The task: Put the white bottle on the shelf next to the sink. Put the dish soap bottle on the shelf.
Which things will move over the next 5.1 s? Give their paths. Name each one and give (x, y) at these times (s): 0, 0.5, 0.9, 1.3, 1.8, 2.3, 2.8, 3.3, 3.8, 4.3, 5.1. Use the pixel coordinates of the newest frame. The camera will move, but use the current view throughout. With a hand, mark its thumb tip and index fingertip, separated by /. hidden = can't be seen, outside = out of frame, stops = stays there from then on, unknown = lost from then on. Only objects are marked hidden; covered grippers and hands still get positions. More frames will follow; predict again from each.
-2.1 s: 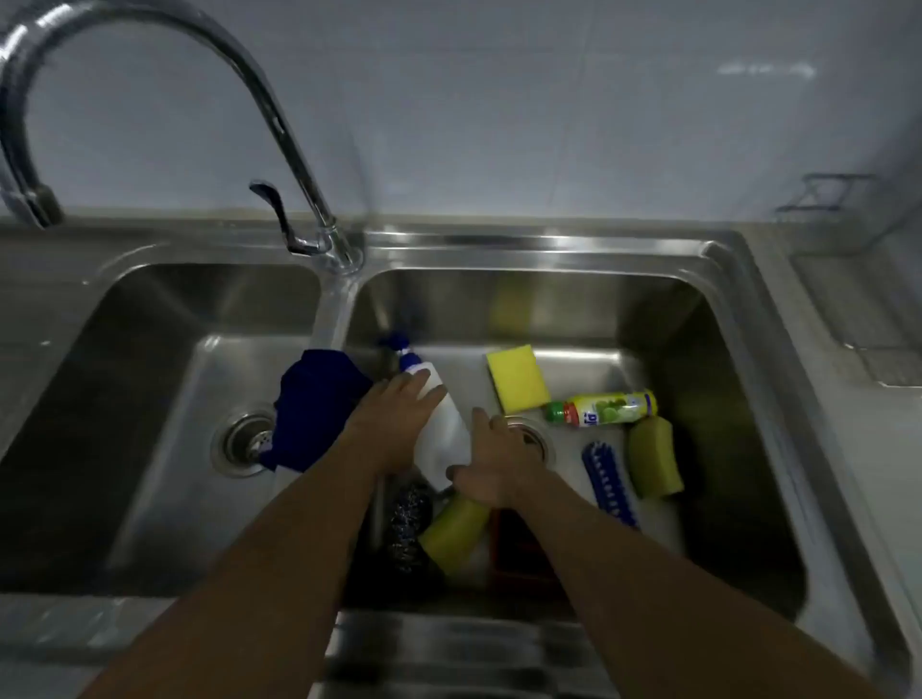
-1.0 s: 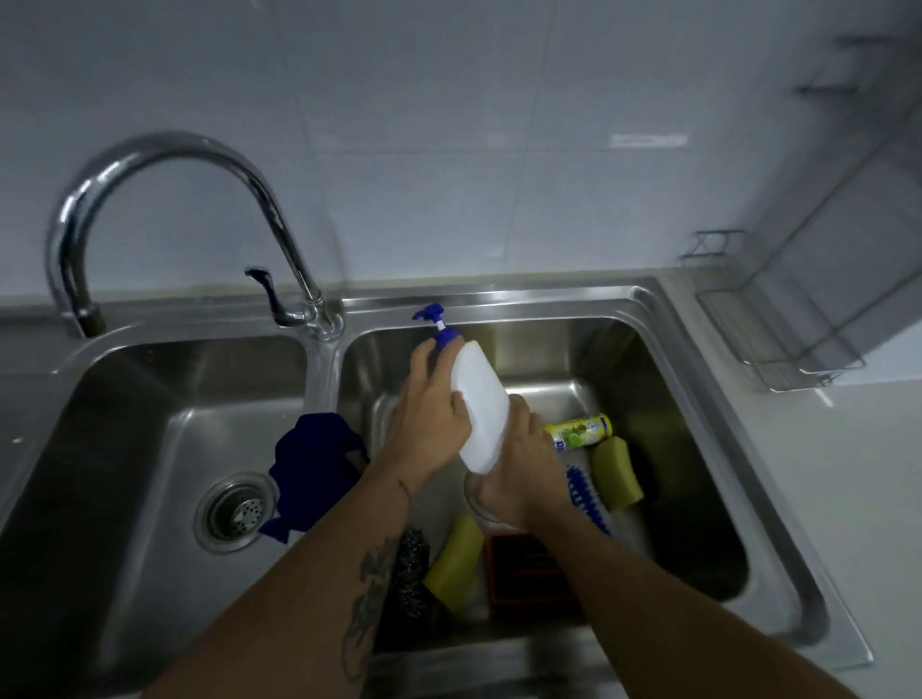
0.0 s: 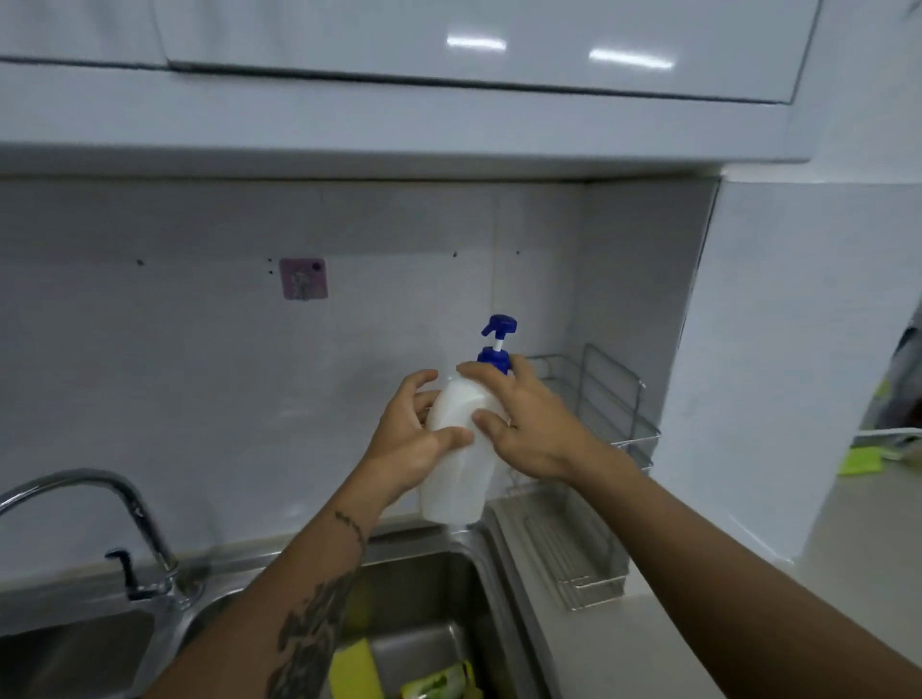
white pump bottle: (462, 444) (556, 330) (565, 366) (559, 358) (550, 342) (546, 335) (556, 325) stops
left hand: (476, 430)/(439, 371) (578, 334)/(554, 273) (580, 360)/(550, 310) (556, 337)/(559, 316) (545, 329)/(540, 324) (525, 332)/(533, 337) (397, 413)/(397, 404) (254, 626)/(262, 601) outside outside outside/(364, 694)
right hand: (477, 409)/(465, 361) (593, 323)/(567, 270) (596, 350)/(572, 307) (584, 386)/(587, 308) (571, 404)/(558, 358) (568, 399)/(559, 353) (492, 438)/(472, 394) (357, 634)/(345, 581) outside outside outside

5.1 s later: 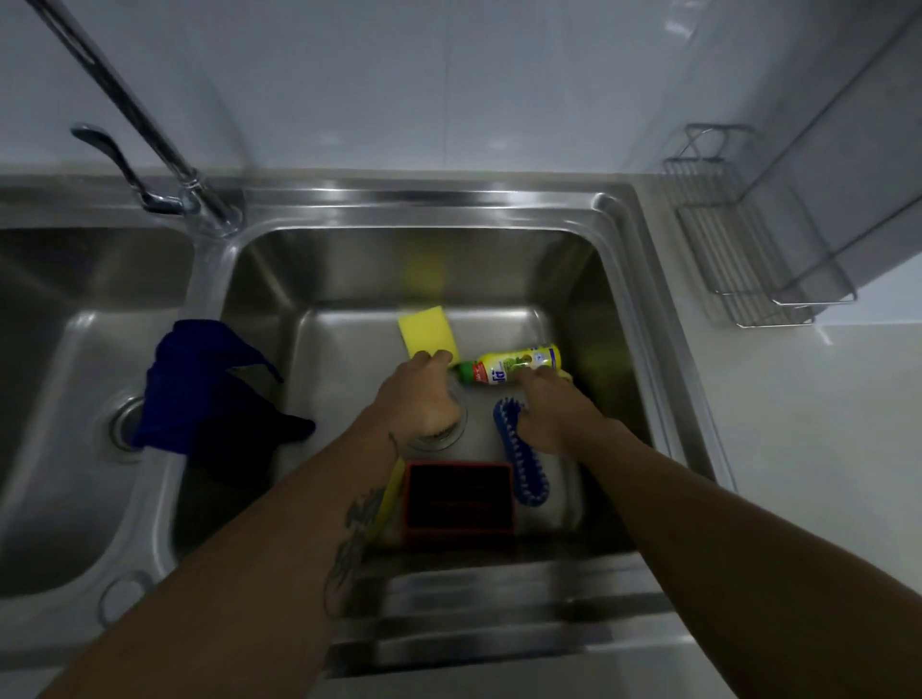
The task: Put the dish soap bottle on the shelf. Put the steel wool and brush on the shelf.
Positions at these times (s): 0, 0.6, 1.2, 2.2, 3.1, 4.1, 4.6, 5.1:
yellow dish soap bottle with green cap: (511, 366) (500, 372) (543, 286) outside outside outside stops
steel wool scrubber: (326, 488) (326, 488) (326, 488) (326, 488) (326, 488) (326, 488) (326, 488) (351, 481)
blue scrub brush: (521, 453) (521, 453) (521, 453) (521, 453) (521, 453) (521, 453) (521, 453) (506, 434)
left hand: (446, 403)/(446, 360) (461, 382)/(462, 367) (524, 262)/(541, 223) unknown
right hand: (527, 422)/(520, 379) (520, 395)/(509, 353) (531, 333)/(544, 265) unknown

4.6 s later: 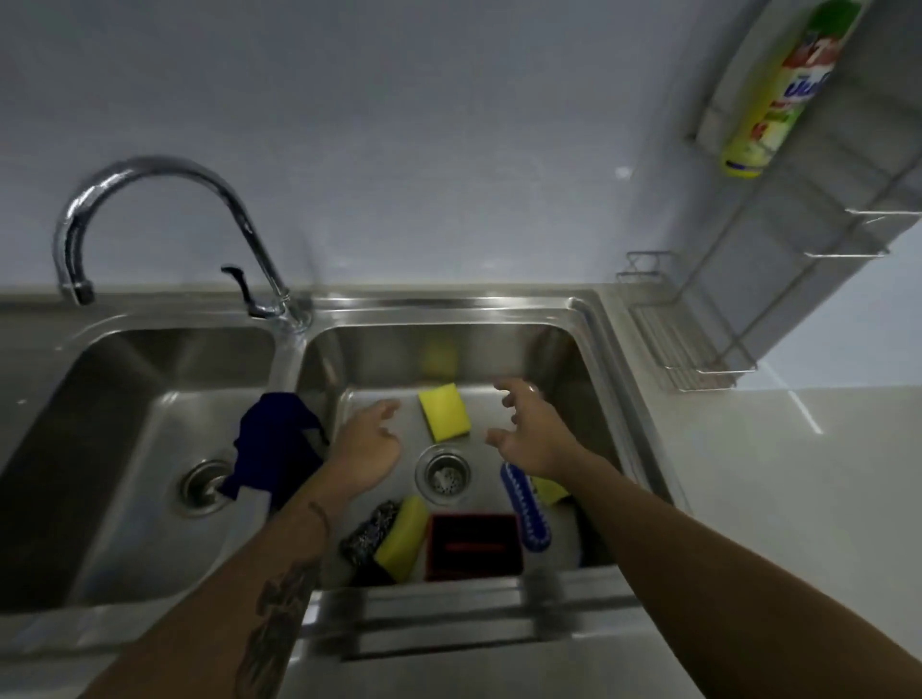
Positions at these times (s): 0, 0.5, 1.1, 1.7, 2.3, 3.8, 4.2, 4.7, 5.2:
steel wool scrubber: (369, 533) (381, 527) (397, 496) (401, 497) (453, 371) (706, 175) (770, 120) (796, 183) (780, 190)
blue scrub brush: (524, 506) (510, 486) (497, 476) (496, 465) (531, 355) hidden (830, 142) (863, 160) (863, 160)
left hand: (386, 438)/(397, 402) (353, 567)/(391, 491) (379, 532)/(391, 468) (384, 527)/(395, 482) (436, 409)/(447, 345) (715, 201)/(739, 112) (799, 155)/(827, 38) (861, 183)/(849, 146) (787, 184)/(805, 149)
right hand: (481, 434)/(497, 384) (506, 515)/(515, 461) (504, 515)/(495, 454) (506, 504)/(488, 446) (554, 418)/(536, 344) (817, 188)/(809, 155) (842, 182)/(821, 168) (898, 194)/(875, 137) (892, 199)/(862, 145)

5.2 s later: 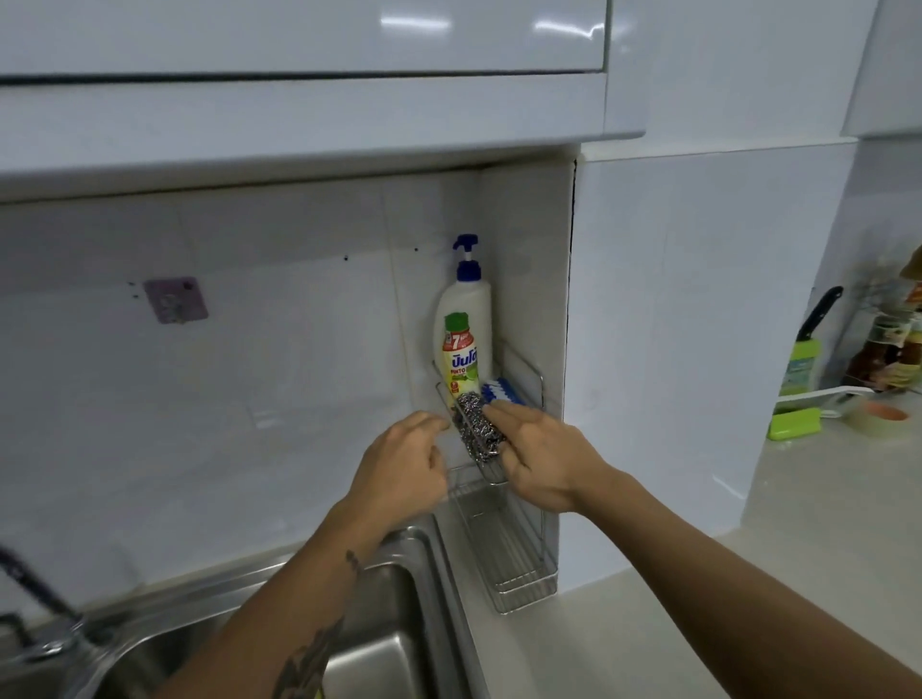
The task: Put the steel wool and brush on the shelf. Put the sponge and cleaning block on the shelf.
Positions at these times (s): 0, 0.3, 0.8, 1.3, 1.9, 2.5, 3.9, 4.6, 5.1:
yellow sponge: outside outside outside outside (302, 686) outside hidden (327, 694) outside
yellow sponge: outside outside outside outside outside outside (257, 691) (299, 684) outside
left hand: (435, 444)/(451, 412) (350, 488)/(357, 437) outside/(208, 650) outside outside outside outside outside outside
right hand: (501, 443)/(486, 401) (414, 466)/(401, 413) (311, 685)/(317, 619) outside outside/(301, 673) outside/(288, 697) outside/(273, 675) outside/(323, 665) outside/(361, 674)

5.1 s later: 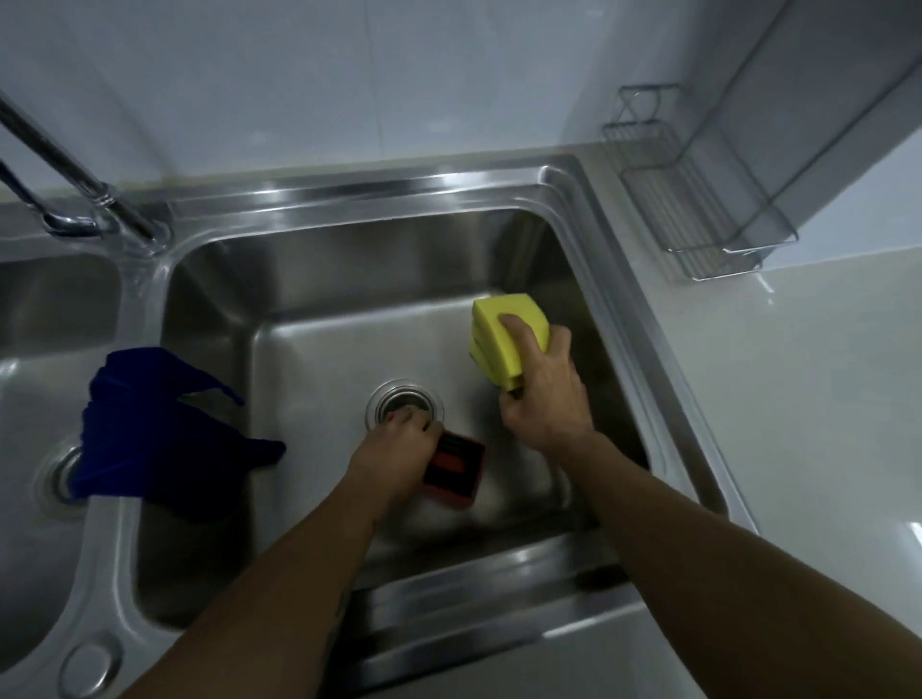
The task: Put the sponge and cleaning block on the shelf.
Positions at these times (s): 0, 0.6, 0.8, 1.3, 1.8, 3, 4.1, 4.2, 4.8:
yellow sponge: (493, 362) (659, 228) (710, 194) (680, 214) (671, 239) (631, 147) (646, 157) stops
yellow sponge: (498, 352) (665, 215) (714, 182) (681, 204) (677, 216) (652, 135) (663, 132) stops
yellow sponge: (511, 333) (729, 171) (798, 134) (740, 160) (727, 161) (681, 88) stops
red and black cleaning block: (444, 466) (565, 277) (624, 246) (656, 264) (640, 252) (614, 225) (725, 218) (721, 216) (691, 217)
left hand: (430, 461)/(436, 425) (520, 254)/(542, 211) (584, 229)/(610, 178) (649, 231)/(645, 213) (626, 219)/(647, 197) (600, 164)/(627, 158) (760, 216)/(770, 204) (749, 219)/(761, 212) (692, 251)/(701, 221)
right hand: (507, 394)/(507, 316) (685, 277)/(715, 153) (750, 244)/(795, 123) (722, 232)/(742, 146) (722, 237)/(737, 134) (699, 145)/(720, 97) (775, 242)/(815, 206) (778, 242)/(800, 208) (752, 278)/(731, 207)

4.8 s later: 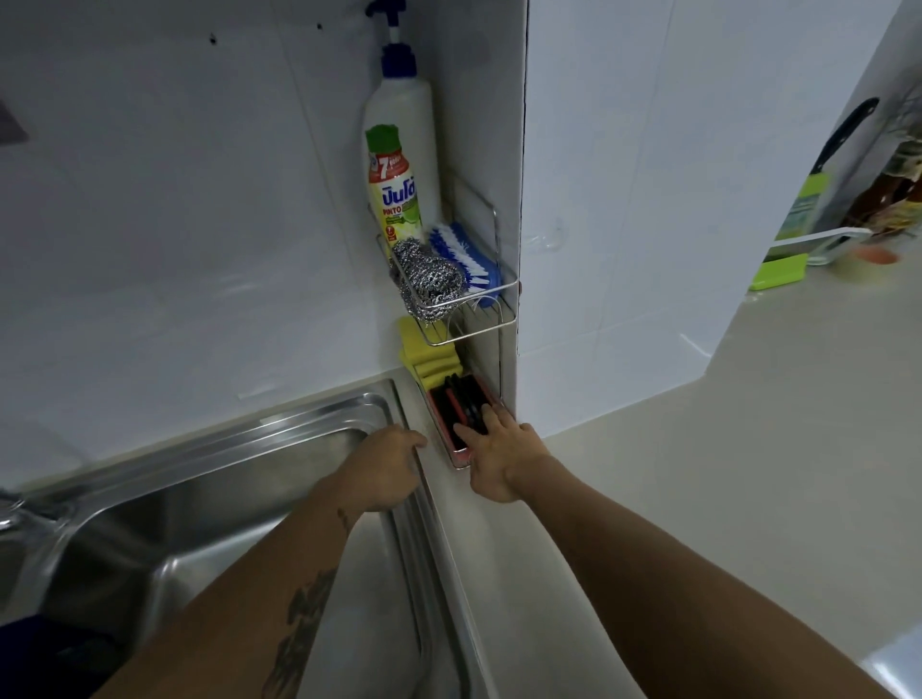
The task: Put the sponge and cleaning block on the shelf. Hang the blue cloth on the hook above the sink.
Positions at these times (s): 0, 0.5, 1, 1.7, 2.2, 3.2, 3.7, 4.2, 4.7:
blue cloth: (50, 656) (50, 656) (50, 656) (55, 698) outside outside outside (26, 664) (33, 665)
left hand: (400, 468)/(424, 437) (284, 509)/(317, 476) outside/(37, 590) (17, 651)/(23, 619) outside/(10, 644) outside outside outside (5, 551)/(16, 548)
right hand: (475, 468)/(460, 415) (422, 484)/(411, 414) (152, 609)/(154, 547) (115, 661)/(112, 615) (119, 665)/(120, 610) (64, 499)/(49, 520) (61, 544)/(70, 559) (64, 504)/(59, 499) (41, 492)/(19, 500)

